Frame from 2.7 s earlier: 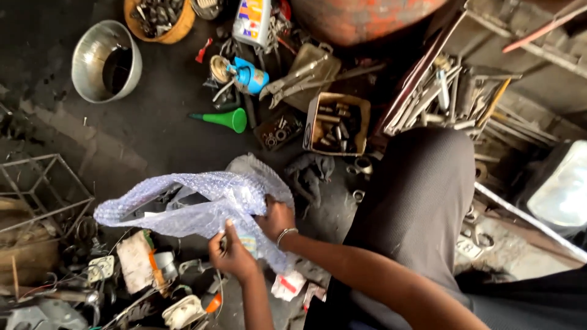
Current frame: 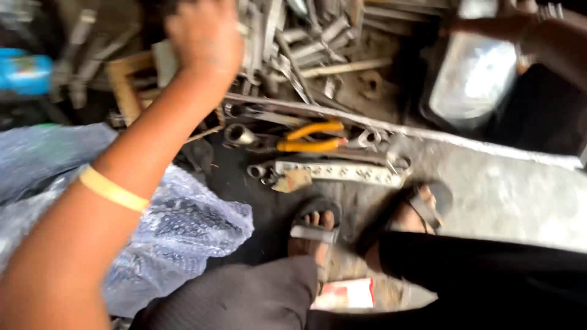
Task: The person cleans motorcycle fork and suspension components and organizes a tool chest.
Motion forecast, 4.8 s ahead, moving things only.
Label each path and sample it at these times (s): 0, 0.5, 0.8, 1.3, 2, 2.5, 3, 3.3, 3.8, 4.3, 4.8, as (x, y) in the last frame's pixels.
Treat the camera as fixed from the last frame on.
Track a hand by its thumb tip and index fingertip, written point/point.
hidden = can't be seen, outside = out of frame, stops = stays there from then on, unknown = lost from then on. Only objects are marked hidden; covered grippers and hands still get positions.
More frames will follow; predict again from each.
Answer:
motorcycle headlight: (475, 69) (494, 49) (510, 56) (537, 58) (537, 42) (424, 83) (318, 121) (253, 189) (254, 199) (244, 204) (244, 195)
crumpled pale rag: (165, 62) outside outside outside outside (148, 79) (140, 154) (107, 186) (137, 218) (212, 40) (195, 3)
left hand: (231, 30)/outside outside outside outside outside unknown
right hand: (456, 19)/outside (437, 58)/outside (464, 60)/outside (508, 47)/(502, 7) (546, 29)/outside unknown

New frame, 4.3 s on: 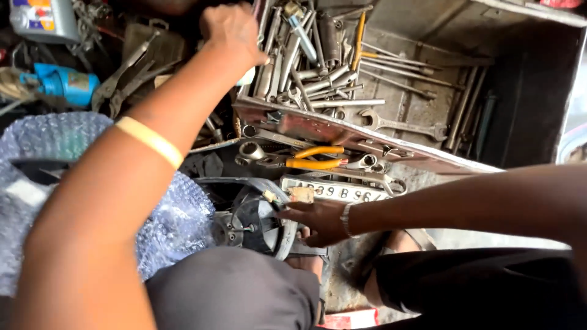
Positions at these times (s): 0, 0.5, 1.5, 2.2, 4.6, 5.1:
crumpled pale rag: (246, 77) (238, 50) outside hidden hidden hidden
yellow T-handle wrench: (360, 50) (360, 50) (360, 50) (372, 32) (369, 60) (373, 53)
left hand: (268, 65)/(239, 30) (252, 63)/(228, 28) outside outside unknown
right hand: (305, 240)/(279, 204) (457, 89)/(447, 76) (403, 72)/(402, 63) (396, 49)/(396, 48) (378, 56)/(378, 51) (313, 44)/(336, 26)

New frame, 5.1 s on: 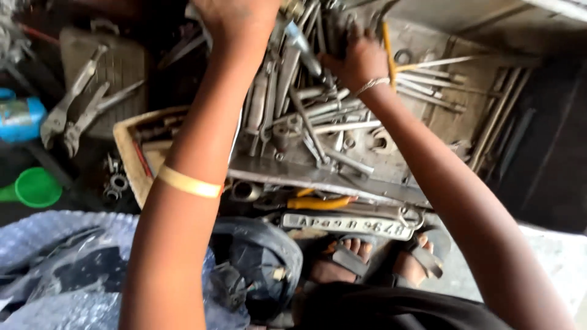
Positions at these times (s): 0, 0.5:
right hand: (320, 56)/(349, 28) (334, 59)/(360, 25)

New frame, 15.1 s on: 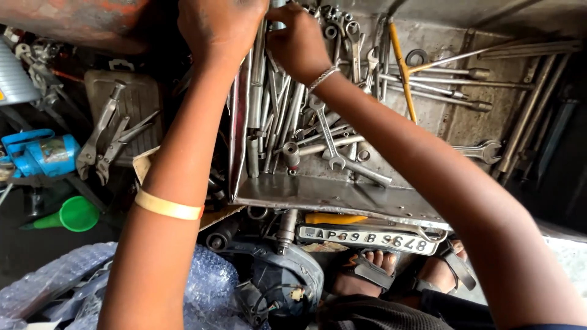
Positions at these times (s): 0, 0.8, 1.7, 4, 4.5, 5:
steel tube spanner: (259, 60) (271, 45) hidden hidden hidden hidden
bunch of steel tools with red-tipped ratchet: hidden hidden outside (472, 120) stops
bunch of long steel rods and wrenches: (286, 115) (286, 115) (286, 115) (286, 115) (270, 117) (277, 98)
right hand: (276, 33)/(268, 10) (320, 142)/(295, 119) outside (333, 140)/(324, 135) (320, 115)/(293, 108) (302, 78)/(264, 68)

